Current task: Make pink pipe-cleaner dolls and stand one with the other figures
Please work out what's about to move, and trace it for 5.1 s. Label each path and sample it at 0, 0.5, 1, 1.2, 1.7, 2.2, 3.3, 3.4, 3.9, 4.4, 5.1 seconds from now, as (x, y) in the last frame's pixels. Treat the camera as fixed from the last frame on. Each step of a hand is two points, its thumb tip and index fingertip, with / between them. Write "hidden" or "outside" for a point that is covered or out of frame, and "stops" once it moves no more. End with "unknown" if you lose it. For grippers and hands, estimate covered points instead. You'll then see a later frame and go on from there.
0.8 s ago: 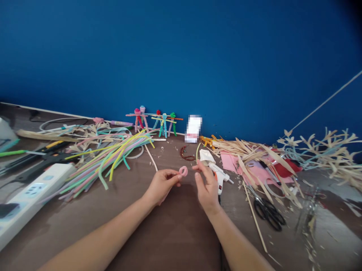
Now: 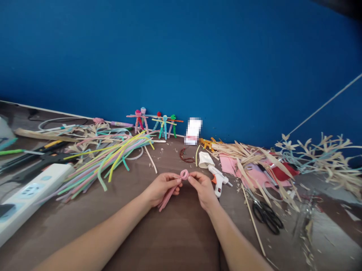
pink pipe-cleaner doll with looped head: (180, 179) (182, 182) (182, 181) (182, 181) (187, 176) (185, 177) (181, 177) (179, 175) stops
thin metal wire: hidden (187, 186) (188, 187) (188, 187) (187, 178) (189, 187) (188, 179) (186, 176) (184, 172) (181, 177) (180, 178)
left hand: (183, 180)/(183, 180) (184, 183)/(184, 186) (184, 184)/(185, 188) (184, 183)/(185, 188) (180, 177)/(177, 177) (184, 182)/(185, 181) (185, 179)/(184, 177) (182, 177)/(180, 175) (179, 173)/(177, 174) (181, 176)/(181, 178) (180, 178)/(180, 182)
right hand: (188, 177)/(186, 177) (185, 182)/(184, 182) (186, 181)/(186, 183) (186, 182)/(186, 183) (191, 176)/(190, 178) (189, 181)/(188, 183) (191, 176)/(188, 177) (193, 173)/(189, 174) (193, 178)/(187, 173) (187, 184)/(183, 185) (184, 187)/(180, 188)

